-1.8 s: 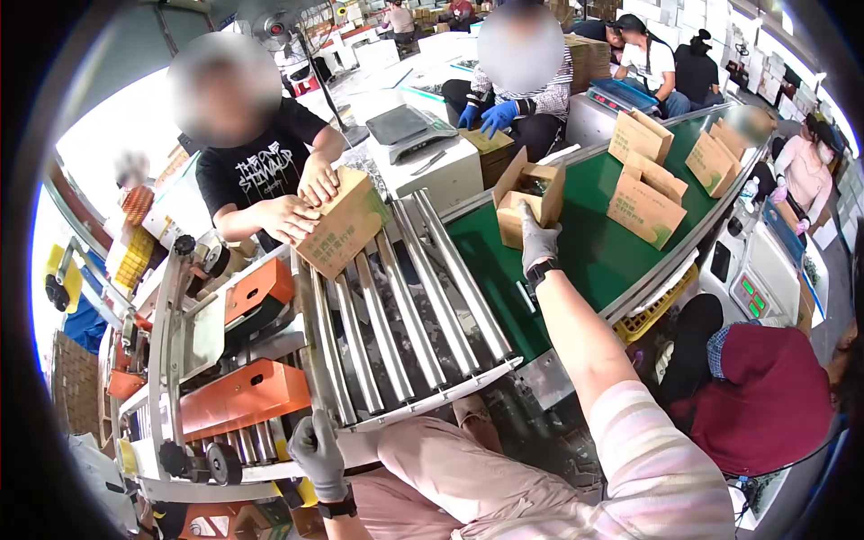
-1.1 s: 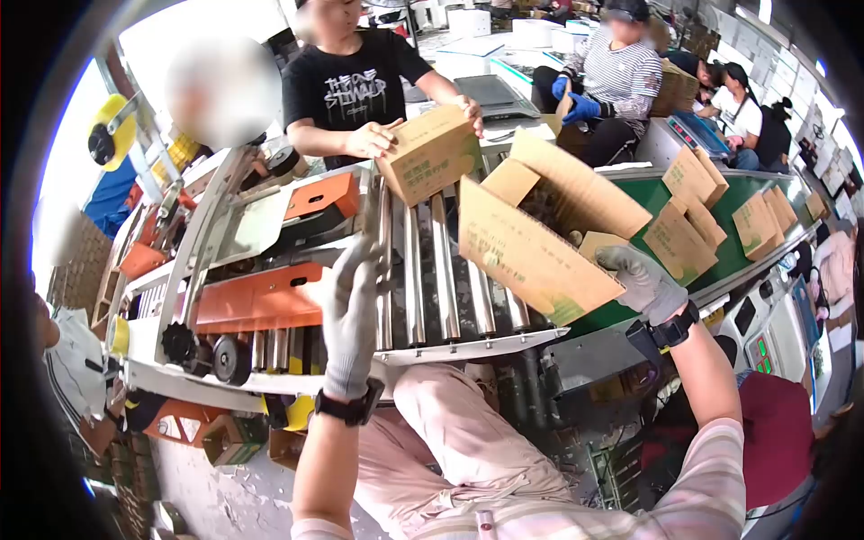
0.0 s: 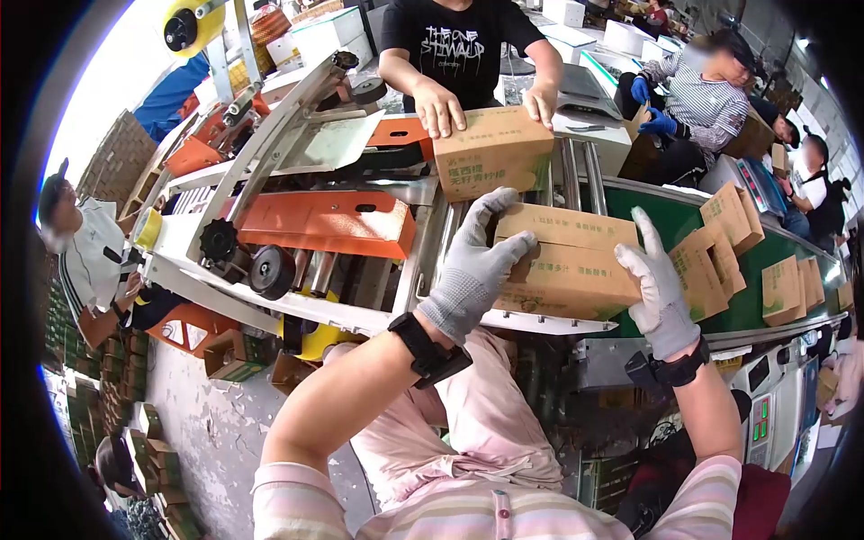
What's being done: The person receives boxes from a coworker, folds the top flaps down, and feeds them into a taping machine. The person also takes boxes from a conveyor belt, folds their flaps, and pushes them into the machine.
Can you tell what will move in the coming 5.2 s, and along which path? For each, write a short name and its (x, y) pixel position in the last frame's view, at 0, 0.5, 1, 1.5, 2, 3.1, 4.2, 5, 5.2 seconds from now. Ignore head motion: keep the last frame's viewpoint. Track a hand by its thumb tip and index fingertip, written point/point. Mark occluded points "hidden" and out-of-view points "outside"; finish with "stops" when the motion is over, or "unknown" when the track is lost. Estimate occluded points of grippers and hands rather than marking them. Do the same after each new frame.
brown cardboard fruit box: (564, 263) (560, 251) (517, 188) (412, 163) (380, 164) hidden hidden hidden hidden
brown cardboard fruit box: (705, 271) (705, 271) (705, 271) (705, 271) (705, 271) (681, 230) (555, 257) (516, 214) (462, 178)
left hand: (531, 237)/(517, 201) (527, 206)/(500, 168) (440, 303)/(428, 250) (388, 409)/(361, 349) (382, 430)/(368, 358) (442, 390)/(439, 333) (516, 219)/(507, 192) (422, 183)/(423, 165) (363, 238)/(371, 213)
right hand: (623, 251)/(620, 220) (621, 242)/(616, 215) (577, 174)/(574, 159) (452, 141)/(458, 131) (542, 164)/(553, 144) (679, 273)/(683, 255) (613, 237)/(607, 207) (579, 202)/(577, 176) (505, 158)/(509, 137)

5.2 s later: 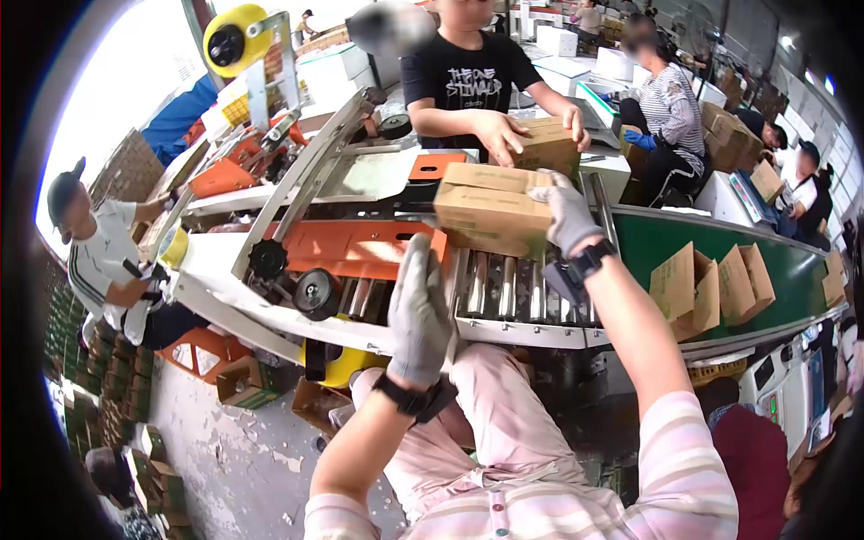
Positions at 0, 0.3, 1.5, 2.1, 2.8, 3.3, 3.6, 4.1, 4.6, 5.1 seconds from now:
brown cardboard fruit box: (495, 209) (459, 197) hidden hidden hidden hidden hidden hidden hidden hidden
brown cardboard fruit box: (684, 290) (684, 290) (597, 271) (598, 289) (578, 268) (460, 195) (459, 195) hidden hidden hidden
brown cardboard fruit box: (745, 283) (745, 283) (745, 283) (745, 283) (745, 283) (745, 283) (745, 283) (696, 275) (605, 269) (558, 265)
left hand: (416, 260)/(420, 239) (421, 337)/(426, 296) (514, 259)/(508, 222) (539, 337)/(544, 244) (535, 250)/(525, 214) (413, 276)/(388, 223) (453, 346)/(423, 274) (463, 372)/(447, 320) (469, 290)/(473, 259) (499, 263)/(493, 207)
right hand: (530, 191)/(532, 172) (504, 169)/(513, 161) (638, 271)/(627, 253) (633, 320)/(625, 256) (618, 247)/(616, 226) (485, 164)/(500, 158) (672, 310)/(680, 319) (707, 304)/(694, 295) (641, 256)/(627, 246) (604, 247)/(588, 200)

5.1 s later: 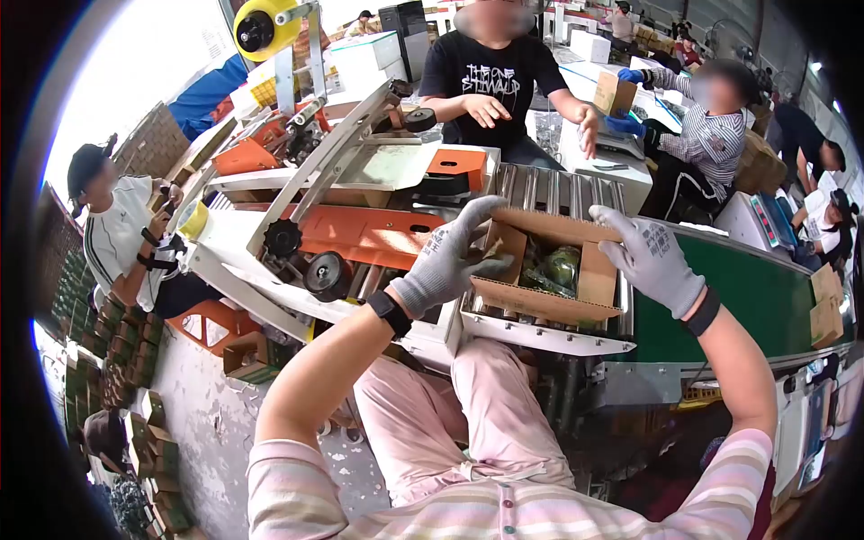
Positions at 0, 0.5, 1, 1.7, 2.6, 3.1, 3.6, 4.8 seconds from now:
brown cardboard fruit box: (547, 266) (536, 275) (532, 255) (461, 195) hidden hidden hidden hidden
left hand: (504, 262)/(504, 206) (519, 242)/(508, 227) (529, 241)/(508, 213) (438, 279)/(410, 232) (487, 306)/(480, 306) (454, 275)/(444, 304) (461, 280)/(452, 309) (461, 280)/(451, 310)
right hand: (609, 255)/(598, 207) (603, 265)/(603, 229) (597, 257)/(598, 230) (523, 179)/(526, 164) (531, 425)/(530, 400) (508, 457)/(512, 438) (499, 453)/(495, 429) (500, 451)/(498, 427)

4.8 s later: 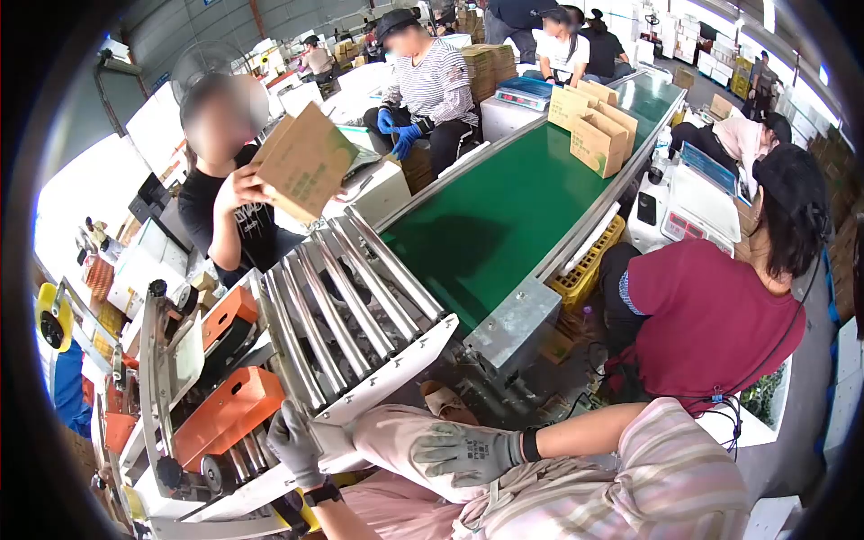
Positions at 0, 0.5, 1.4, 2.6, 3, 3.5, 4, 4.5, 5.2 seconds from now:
brown cardboard fruit box: (598, 143) (598, 143) (598, 143) (555, 180) (459, 195) (338, 303) (350, 318) (360, 309) (231, 331)
left hand: (283, 402)/(301, 426) (286, 402)/(301, 426) (286, 403)/(302, 425) (285, 403)/(298, 427) (289, 340)/(294, 326) (321, 327)/(273, 285) (318, 323)/(311, 308) (323, 314)/(295, 297) (231, 440)/(209, 406)
right hand: (454, 482)/(428, 470) (457, 481)/(431, 470) (454, 481)/(427, 470) (575, 187)/(585, 185) (505, 191)/(499, 187) (376, 241)/(360, 219) (394, 278)/(372, 248) (387, 268)/(373, 248) (243, 287)/(267, 264)

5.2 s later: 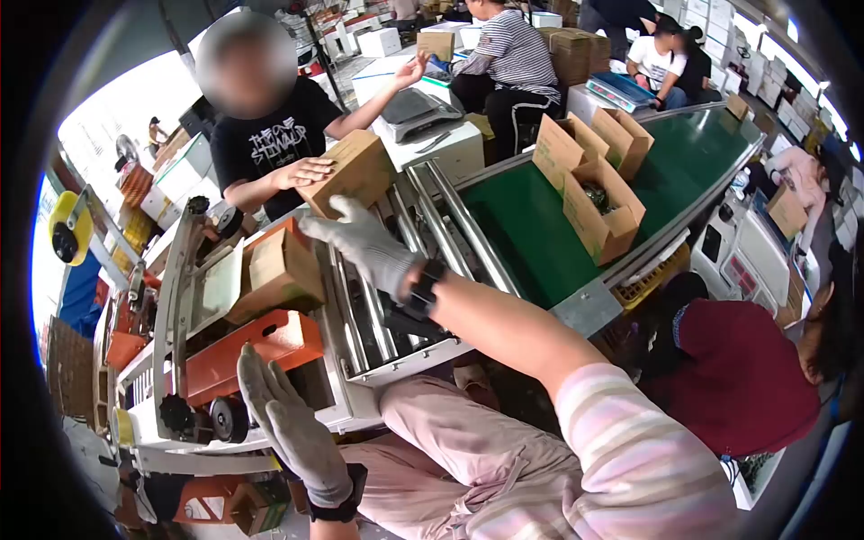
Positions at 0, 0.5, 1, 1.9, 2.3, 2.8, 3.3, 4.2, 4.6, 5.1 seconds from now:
brown cardboard fruit box: (602, 212) (580, 218) (505, 224) (415, 308) (423, 297) (413, 293) (278, 273) hidden hidden hidden
brown cardboard fruit box: (622, 140) (622, 140) (622, 140) (622, 140) (622, 140) (622, 140) (622, 140) (478, 181) (509, 172) (378, 302)
left hand: (264, 405)/(241, 357) (348, 426)/(304, 366) (356, 321)/(343, 286) (389, 290)/(374, 265) (387, 287)/(367, 257) (382, 276)/(357, 248) (251, 413)/(224, 385) (341, 433)/(296, 391) (368, 406)/(337, 365) (367, 303)/(319, 247)
right hand: (306, 224)/(335, 202) (597, 224)/(606, 233) (554, 207)/(537, 205) (481, 258)/(462, 213) (479, 242)/(467, 219) (470, 240)/(460, 219) (306, 230)/(308, 221) (486, 197)/(508, 202) (555, 186)/(552, 185) (457, 223)/(424, 194)

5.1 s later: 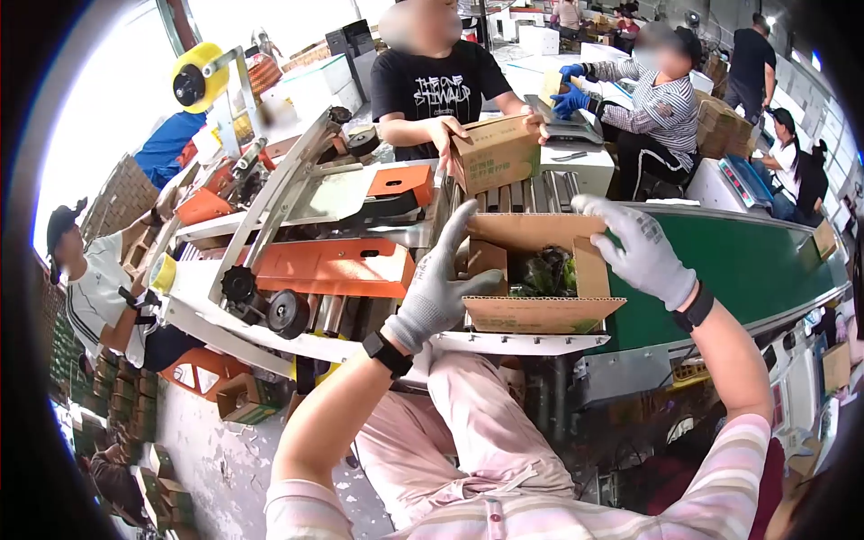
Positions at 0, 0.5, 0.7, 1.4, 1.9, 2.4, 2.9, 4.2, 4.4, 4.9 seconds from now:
brown cardboard fruit box: (537, 273) (529, 288) (527, 284) (417, 207) (370, 213) hidden hidden hidden hidden hidden
brown cardboard fruit box: (555, 92) (555, 92) (555, 92) (555, 92) (673, 250) (627, 240) (623, 244) (544, 284) (548, 283) (502, 217)
left hand: (492, 270)/(473, 203) (496, 260)/(489, 253) (495, 261)/(489, 246) (364, 269)/(341, 231) (435, 305)/(440, 303) (431, 304)/(434, 297) (429, 297)/(433, 293) (499, 259)/(474, 227) (499, 259)/(474, 229) (416, 306)/(418, 297)
right hand: (596, 240)/(581, 203) (588, 274)/(586, 233) (587, 256)/(587, 229) (441, 181)/(445, 175) (694, 241)/(697, 243) (650, 250)/(655, 266) (675, 251)/(662, 245) (577, 259)/(580, 230) (575, 262)/(575, 240) (517, 192)/(514, 180)

